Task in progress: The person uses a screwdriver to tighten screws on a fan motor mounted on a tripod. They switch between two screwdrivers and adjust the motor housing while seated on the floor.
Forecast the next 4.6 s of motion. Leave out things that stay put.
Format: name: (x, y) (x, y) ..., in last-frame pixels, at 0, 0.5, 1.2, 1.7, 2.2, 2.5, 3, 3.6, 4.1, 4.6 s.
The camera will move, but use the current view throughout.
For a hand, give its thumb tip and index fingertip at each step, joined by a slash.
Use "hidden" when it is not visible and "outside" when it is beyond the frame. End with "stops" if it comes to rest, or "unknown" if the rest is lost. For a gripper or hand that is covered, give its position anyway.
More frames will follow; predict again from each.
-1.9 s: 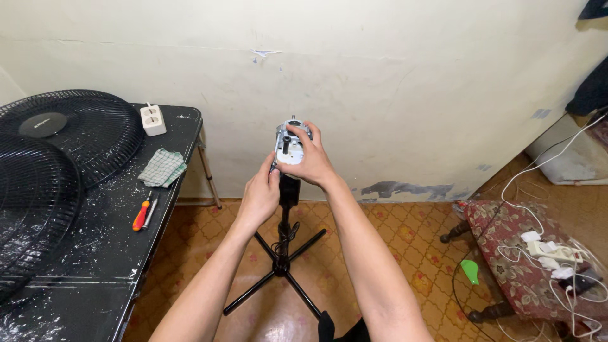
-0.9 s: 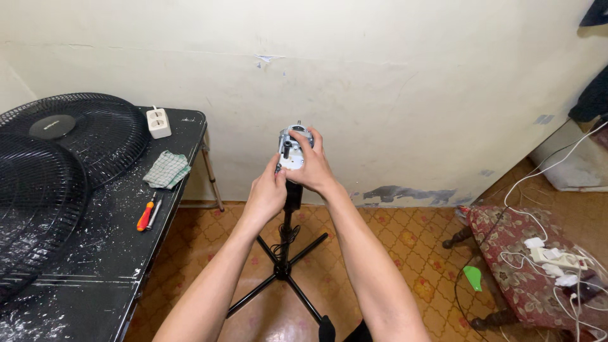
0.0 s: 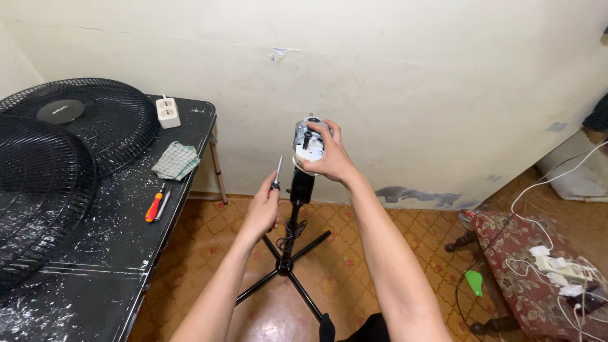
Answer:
large red and black screwdriver: (275, 184) (292, 180) (293, 179) (294, 179) (286, 178) (288, 185) (285, 198) (345, 224) (317, 231) (312, 223)
silver and white fan motor: (309, 140) (310, 140) (307, 139) (306, 139) (307, 139) (307, 142) (302, 157) (304, 153) (298, 152) (296, 151)
left hand: (276, 189)/(276, 170) (292, 186)/(290, 168) (294, 186)/(290, 166) (296, 183)/(291, 166) (284, 172)/(292, 160) (282, 177)/(289, 166) (283, 192)/(285, 179) (304, 190)/(318, 158) (308, 184)/(315, 155) (306, 181)/(311, 152)
right hand: (302, 163)/(310, 124) (306, 164)/(311, 124) (303, 163)/(310, 122) (304, 163)/(309, 121) (304, 163)/(312, 123) (297, 168)/(307, 124) (312, 205)/(309, 206) (350, 238)/(337, 241) (323, 243)/(309, 240) (319, 234)/(304, 231)

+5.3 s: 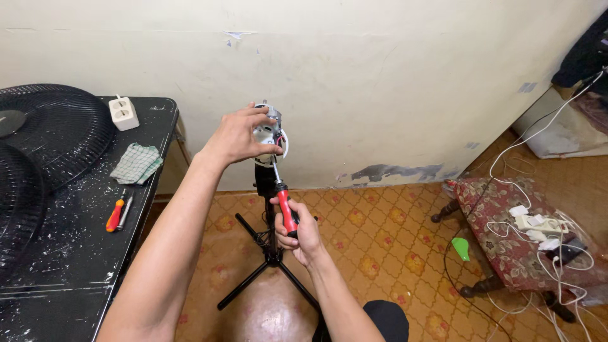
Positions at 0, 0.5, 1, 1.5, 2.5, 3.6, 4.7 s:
large red and black screwdriver: (282, 193) (287, 188) (288, 185) (287, 183) (290, 200) (240, 178) (82, 205)
silver and white fan motor: (266, 132) (269, 129) (269, 130) (270, 132) (274, 138) (256, 141) (251, 141)
left hand: (281, 153)/(276, 120) (282, 147)/(265, 92) (283, 148)/(266, 97) (277, 132)/(272, 109) (267, 138)/(275, 120) (244, 206)/(232, 178) (85, 216)/(72, 209)
right hand: (293, 202)/(272, 202) (297, 197)/(276, 196) (299, 194)/(277, 194) (290, 189)/(280, 186) (287, 206)/(284, 188) (236, 186)/(240, 173) (257, 138)/(247, 129)

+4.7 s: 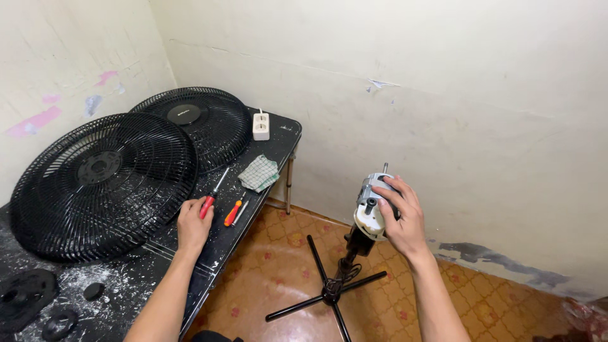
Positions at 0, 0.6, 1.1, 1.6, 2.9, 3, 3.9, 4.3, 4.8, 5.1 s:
small orange and red screwdriver: (235, 211) (235, 211) (235, 211) (222, 213) (225, 211) (225, 212) (385, 241) (434, 245) (443, 244) (435, 219)
silver and white fan motor: (376, 202) (375, 203) (376, 204) (376, 206) (378, 205) (378, 206) (385, 207) stops
left hand: (211, 206)/(205, 197) (212, 210)/(205, 202) (230, 224)/(231, 217) (216, 227)/(214, 219) (221, 220)/(211, 217) (222, 222)/(212, 220) (382, 263)/(375, 248) (381, 247)/(378, 226) (398, 251)/(384, 230) (399, 248)/(388, 225)
right hand: (382, 201)/(376, 189) (379, 203)/(375, 190) (379, 205)/(375, 192) (378, 206)/(374, 193) (380, 206)/(376, 193) (380, 206)/(376, 192) (386, 248)/(378, 242) (438, 255)/(425, 245) (461, 237)/(445, 238) (453, 212)/(437, 207)

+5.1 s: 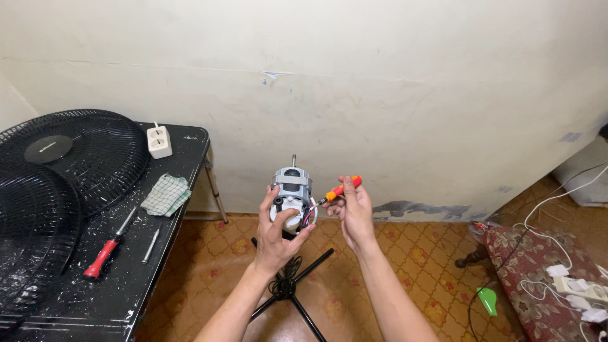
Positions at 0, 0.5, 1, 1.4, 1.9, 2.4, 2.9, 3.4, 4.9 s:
small orange and red screwdriver: (339, 190) (328, 188) (323, 186) (312, 185) (305, 188) (303, 190) (298, 203) hidden (300, 212)
left hand: (312, 227)/(295, 209) (312, 226)/(294, 215) (313, 227)/(295, 215) (312, 228)/(295, 215) (307, 225)/(294, 206) (293, 213)/(297, 202) (295, 215)/(296, 208) (293, 216)/(297, 209) (297, 225)/(293, 216)
right hand: (351, 180)/(339, 179) (330, 175)/(331, 179) (320, 176)/(325, 178) (302, 184)/(313, 182) (291, 190)/(308, 187) (290, 196)/(312, 190) (285, 177)/(315, 194) (290, 204)/(285, 188) (303, 192)/(297, 180)

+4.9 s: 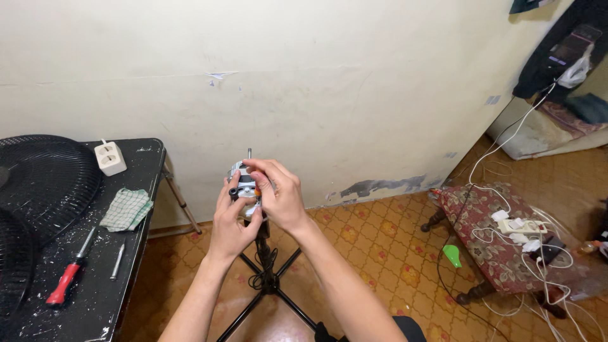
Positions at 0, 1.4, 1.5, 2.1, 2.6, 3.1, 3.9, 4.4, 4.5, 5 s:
small orange and red screwdriver: (257, 192) hidden hidden (261, 174) hidden hidden hidden hidden hidden (252, 189)
left hand: (259, 208)/(253, 201) (258, 204)/(231, 179) (256, 201)/(234, 179) (253, 209)/(230, 184) (249, 203)/(226, 185) (246, 202)/(225, 185) (248, 200)/(252, 187) (250, 197)/(253, 187) (250, 198)/(254, 187) (248, 204)/(250, 192)
right hand: (255, 173)/(248, 162) (257, 162)/(250, 167) (250, 165)/(243, 170) (252, 155)/(259, 172) (262, 152)/(250, 169) (242, 163)/(240, 163) (245, 155)/(259, 177) (257, 147)/(249, 153) (258, 144)/(248, 153) (231, 147)/(229, 161)

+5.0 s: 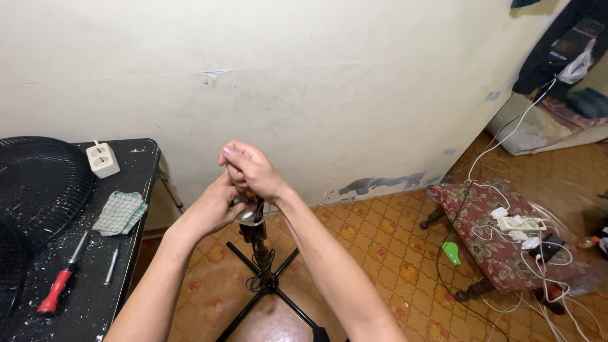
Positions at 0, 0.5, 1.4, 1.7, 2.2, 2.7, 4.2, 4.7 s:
small orange and red screwdriver: (250, 193) (250, 184) (245, 180) (237, 180) (242, 182) (250, 186) (265, 178) (285, 183)
silver and white fan motor: (245, 202) (246, 194) (243, 194) (241, 193) (239, 193) (243, 193) stops
left hand: (247, 207)/(249, 195) (247, 207)/(252, 177) (247, 208)/(250, 192) (244, 207)/(247, 193) (247, 208)/(250, 190) (250, 208)/(251, 191) (248, 207)/(244, 203) (249, 198)/(249, 195)
right hand: (228, 150)/(226, 165) (228, 182)/(246, 172) (237, 179)/(240, 166) (238, 177)/(226, 164) (242, 186)/(233, 169) (247, 182)/(242, 167) (265, 179)/(268, 157) (297, 178)/(300, 178)

